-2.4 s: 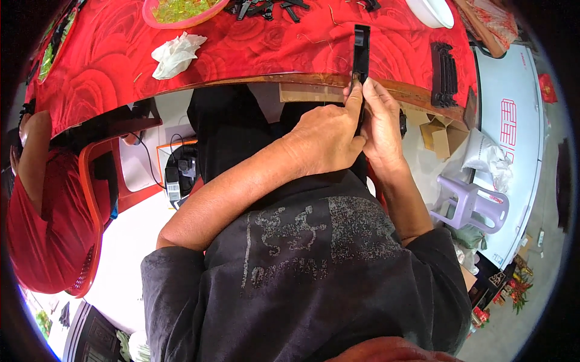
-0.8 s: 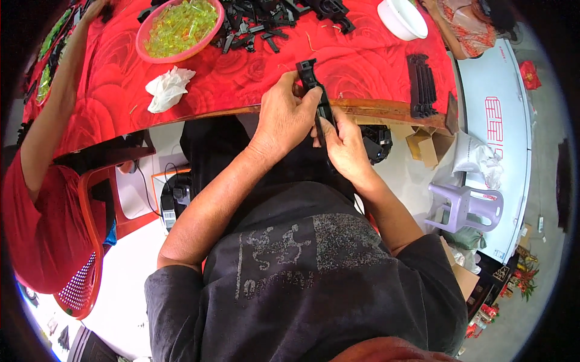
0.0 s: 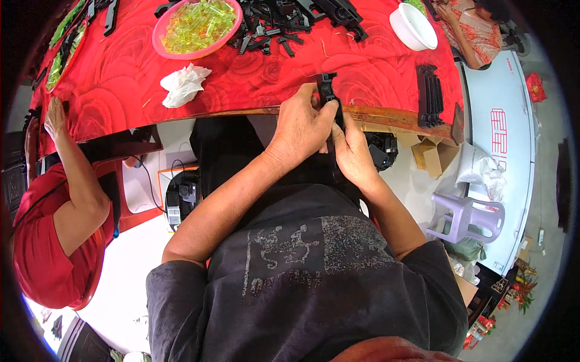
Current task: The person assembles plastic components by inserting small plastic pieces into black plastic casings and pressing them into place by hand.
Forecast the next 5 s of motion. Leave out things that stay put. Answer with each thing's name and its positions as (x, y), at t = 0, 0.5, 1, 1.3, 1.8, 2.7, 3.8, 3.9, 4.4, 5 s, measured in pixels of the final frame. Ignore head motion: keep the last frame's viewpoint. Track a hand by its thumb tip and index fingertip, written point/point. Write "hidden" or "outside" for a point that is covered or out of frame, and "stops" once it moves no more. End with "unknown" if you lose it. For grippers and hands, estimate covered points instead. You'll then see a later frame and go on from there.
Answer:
long black plastic casing: (336, 124) (336, 124) (334, 118) (333, 117) (336, 118) (336, 113) (336, 111) (335, 112) (341, 112) (335, 116)
left hand: (333, 105)/(322, 96) (329, 106)/(319, 100) (329, 98)/(316, 91) (327, 98)/(313, 91) (332, 99)/(320, 94) (327, 90)/(316, 83) (327, 90)/(319, 81) (327, 90)/(317, 82) (332, 93)/(322, 86) (326, 96)/(315, 92)
right hand: (331, 122)/(327, 122) (329, 124)/(323, 123) (330, 124)/(323, 125) (328, 125)/(323, 126) (330, 119)/(324, 123) (331, 118)/(324, 120) (338, 126)/(331, 112) (337, 125)/(329, 112) (335, 113)/(331, 108) (329, 114)/(323, 113)

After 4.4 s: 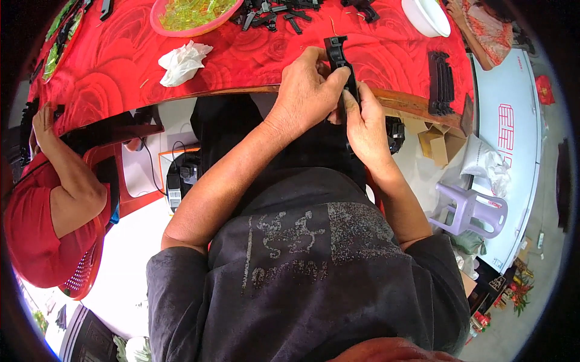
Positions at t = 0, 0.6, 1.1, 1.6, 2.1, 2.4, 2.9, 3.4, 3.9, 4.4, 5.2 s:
long black plastic casing: (350, 92) (344, 96) (346, 90) (347, 94) (355, 96) (360, 98) (356, 94) (350, 96) (350, 98) (354, 99) (364, 100)
left hand: (341, 72)/(330, 65) (334, 75)/(323, 71) (335, 63)/(323, 58) (340, 69)/(325, 63) (333, 47)/(323, 42) (266, 19)/(260, 14) (267, 28)/(260, 25) (344, 77)/(342, 73) (346, 88)/(340, 87) (352, 97)/(344, 88) (356, 95)/(351, 94)
right hand: (344, 93)/(339, 88) (337, 94)/(331, 92) (346, 101)/(340, 84) (346, 105)/(340, 88) (360, 99)/(345, 86) (377, 95)/(356, 85) (372, 90)/(352, 91) (363, 94)/(346, 93) (368, 92)/(343, 97) (368, 94)/(346, 99) (375, 94)/(355, 98)

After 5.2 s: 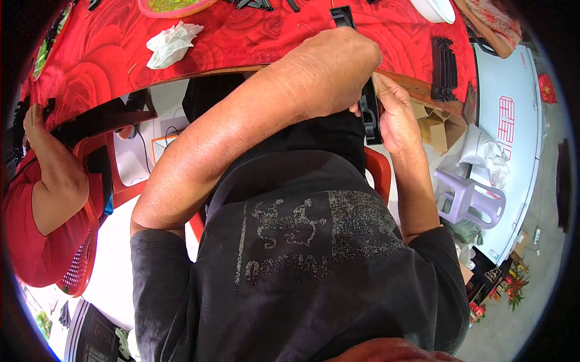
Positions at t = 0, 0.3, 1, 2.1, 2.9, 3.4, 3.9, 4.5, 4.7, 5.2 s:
long black plastic casing: (365, 81) (366, 82) (366, 79) (372, 74) (374, 76) (379, 74) (377, 70) (392, 63) (423, 55) (386, 66)
small flat black plastic piece: hidden hidden hidden hidden hidden hidden hidden (387, 57) (391, 59) (382, 68)
left hand: (358, 76)/(353, 74) (356, 76)/(352, 72) (355, 76)/(351, 68) (363, 75)/(354, 67) (364, 73)/(360, 71) (372, 72)/(363, 64) (368, 72)/(361, 62) (378, 64)/(370, 56) (378, 52)/(371, 48) (375, 61)/(370, 59)
right hand: (378, 75)/(356, 79) (378, 75)/(356, 81) (369, 104)/(357, 81) (375, 100)/(370, 69) (379, 97)/(372, 66) (381, 92)/(377, 69) (380, 89)/(375, 67) (390, 76)/(387, 59) (424, 61)/(415, 51) (385, 75)/(378, 60)

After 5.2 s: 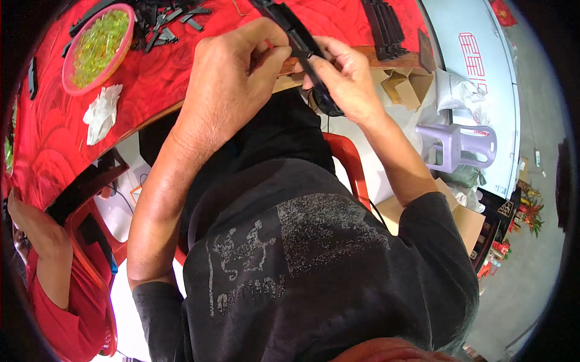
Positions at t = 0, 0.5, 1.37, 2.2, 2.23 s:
long black plastic casing: (304, 47) (304, 50) (272, 15) stops
small flat black plastic piece: (294, 52) (285, 56) (224, 43) (217, 48) (216, 48)
left hand: (282, 50)/(277, 49) (268, 59)/(265, 55) (215, 46)/(214, 42) (204, 53)/(199, 41) (204, 53)/(199, 41)
right hand: (307, 57)/(297, 44) (306, 57)/(298, 49) (302, 20)/(304, 11) (411, 51)/(429, 65) (411, 50)/(430, 64)

